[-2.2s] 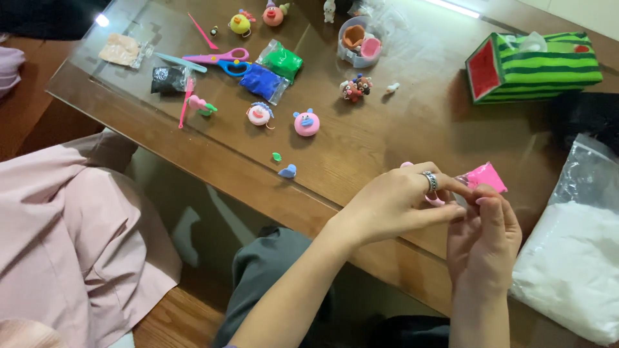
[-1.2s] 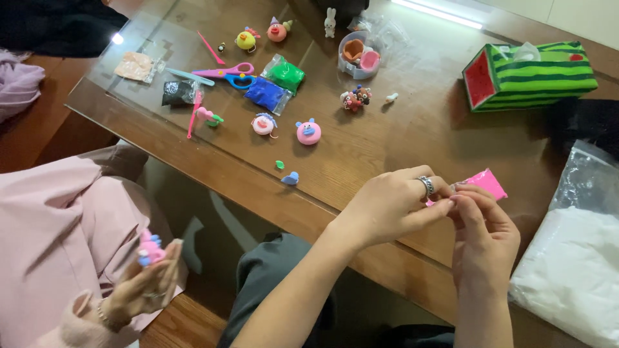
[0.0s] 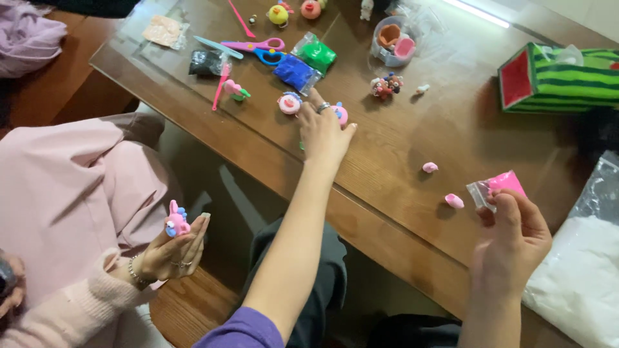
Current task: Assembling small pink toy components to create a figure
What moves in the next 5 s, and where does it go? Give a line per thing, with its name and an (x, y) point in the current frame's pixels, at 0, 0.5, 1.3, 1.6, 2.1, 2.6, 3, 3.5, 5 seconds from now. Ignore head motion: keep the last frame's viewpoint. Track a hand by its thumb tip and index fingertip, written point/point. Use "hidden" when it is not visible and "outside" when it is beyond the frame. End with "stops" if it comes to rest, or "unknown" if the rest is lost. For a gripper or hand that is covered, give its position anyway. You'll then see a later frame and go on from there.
pale pink clay head with blue hair and red lips: (289, 102) (289, 102) (289, 107) (289, 104) (300, 90) (305, 83) (309, 84) (306, 94) (303, 96)
left hand: (355, 125)/(309, 90) (291, 124)/(261, 91) (296, 115)/(283, 102) (294, 111)/(281, 102) (303, 105)/(286, 84) (308, 99)/(291, 76) (312, 103)/(293, 79) (299, 99)/(298, 83) (286, 99)/(299, 87)
right hand: (504, 195)/(501, 198) (510, 198)/(510, 194) (510, 199)/(512, 195) (510, 200)/(511, 197) stops

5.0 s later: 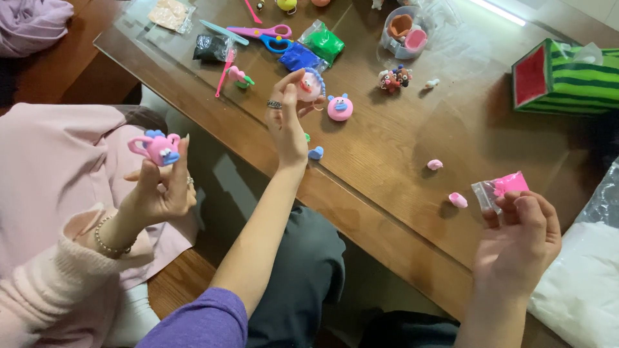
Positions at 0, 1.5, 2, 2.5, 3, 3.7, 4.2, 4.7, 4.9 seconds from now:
left hand: (291, 87)/(305, 75) (308, 92)/(298, 88) (301, 87)/(300, 87) (277, 87)/(284, 87) (291, 86)/(291, 85) (308, 89)/(304, 88) (308, 115)/(315, 99) unknown
right hand: (522, 201)/(522, 203) (518, 197)/(520, 199) (520, 200)/(521, 203) (514, 200)/(516, 201) (517, 201)/(519, 201) (514, 202)/(515, 202) (513, 197)/(512, 197) (525, 197)/(529, 192) (510, 197)/(515, 192)

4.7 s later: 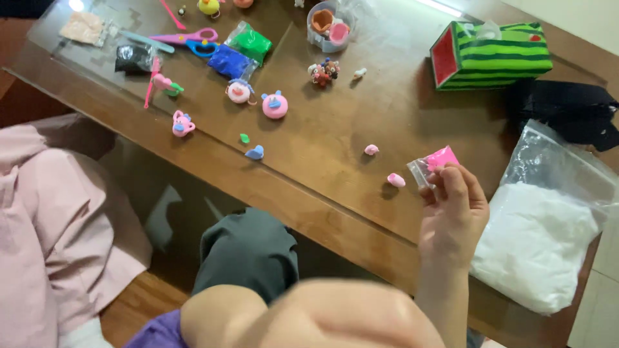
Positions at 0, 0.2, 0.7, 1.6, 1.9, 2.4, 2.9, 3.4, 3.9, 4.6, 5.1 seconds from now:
small flat pink clay petal: (440, 168) (437, 167) (429, 165) (430, 171) (431, 172) (427, 162) (420, 171) (423, 167) (426, 169) (433, 171) (427, 170)
right hand: (446, 169)/(449, 164) (432, 171)/(436, 165) (428, 169)/(425, 162) (428, 175)/(422, 174) (434, 175)/(424, 172) (458, 179)/(424, 155) (422, 173)/(422, 164) (423, 170)/(425, 162) (426, 170)/(425, 167) (435, 171)/(433, 164) (428, 170)/(430, 170)

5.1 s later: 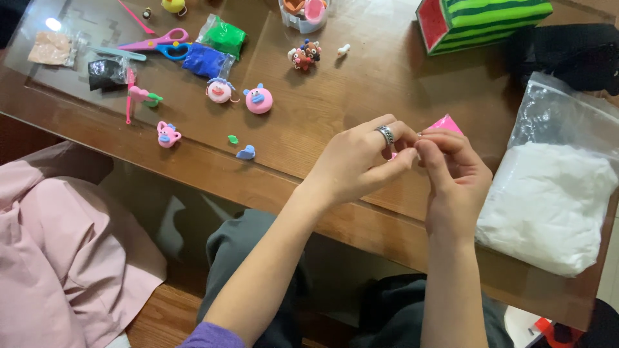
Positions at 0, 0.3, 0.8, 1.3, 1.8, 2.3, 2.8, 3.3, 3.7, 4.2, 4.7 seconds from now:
small flat pink clay petal: (419, 141) (426, 139) (423, 141) (432, 143) (450, 140) (457, 146) (462, 139) (464, 138) (444, 143) (426, 143) (437, 147)
pink clay rosebud: (398, 159) (398, 159) (398, 159) (398, 159) (398, 159) (398, 159) (404, 153) (411, 148) (408, 135) (421, 114) (466, 135)
left hand: (415, 154)/(411, 151) (417, 148)/(420, 144) (409, 150)/(423, 143) (412, 154)/(425, 148) (399, 135)/(412, 138) (398, 162)/(396, 139) (392, 165)/(391, 163) (414, 154)/(418, 137) (409, 149)/(415, 122) (408, 129)/(405, 99) (427, 146)/(416, 110)
right hand: (421, 141)/(423, 140) (428, 140)/(428, 135) (424, 145)/(428, 143) (429, 142)/(437, 130) (458, 142)/(448, 144) (461, 147)/(456, 149) (469, 145)/(460, 142) (472, 144)/(459, 143) (450, 146)/(437, 146) (429, 147)/(423, 147) (440, 149)/(447, 135)

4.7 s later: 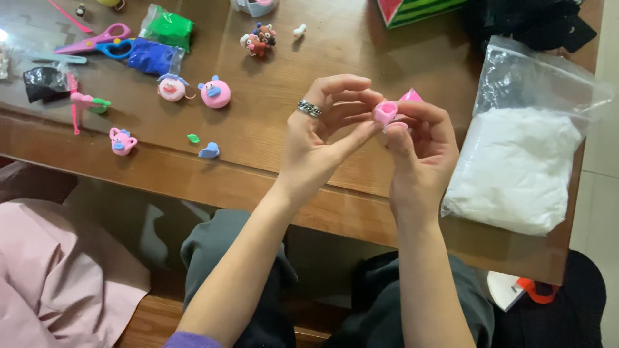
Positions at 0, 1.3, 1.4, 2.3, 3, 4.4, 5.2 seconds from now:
left hand: (380, 125)/(364, 88) (377, 126)/(370, 93) (376, 126)/(368, 93) (374, 121)/(367, 95) (373, 117)/(374, 91) (376, 120)/(384, 100) (381, 130)/(387, 98)
right hand: (394, 126)/(403, 111) (389, 122)/(400, 119) (387, 122)/(399, 121) (393, 122)/(400, 120) (389, 128)/(390, 127) (391, 124)/(402, 116) (391, 121)/(401, 97)

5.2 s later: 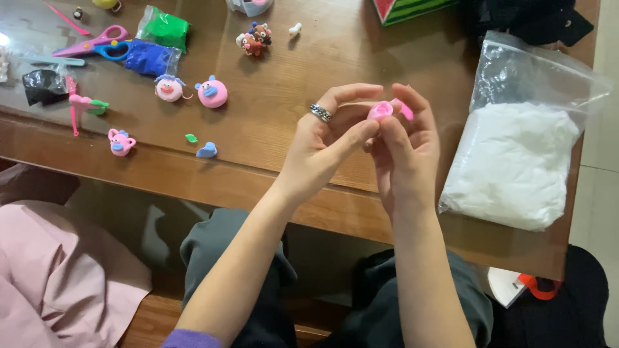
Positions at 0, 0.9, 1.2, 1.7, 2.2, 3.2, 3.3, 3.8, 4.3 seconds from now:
pink clay rosebud: (380, 112) (369, 124) (363, 128) (366, 131) (376, 120) (374, 132) (371, 131) (372, 133) (378, 116)
left hand: (374, 127)/(380, 95) (358, 109)/(371, 106) (348, 107)/(365, 112) (353, 111)/(366, 111) (364, 113)/(375, 109) (358, 115)/(374, 108) (356, 114)/(373, 107) (358, 115)/(376, 106) (362, 115)/(378, 102)
right hand: (385, 118)/(395, 94) (371, 128)/(377, 105) (352, 135)/(375, 108) (347, 140)/(374, 106) (359, 131)/(382, 102) (347, 141)/(379, 113) (346, 143)/(378, 109) (348, 144)/(378, 113) (371, 127)/(393, 97)

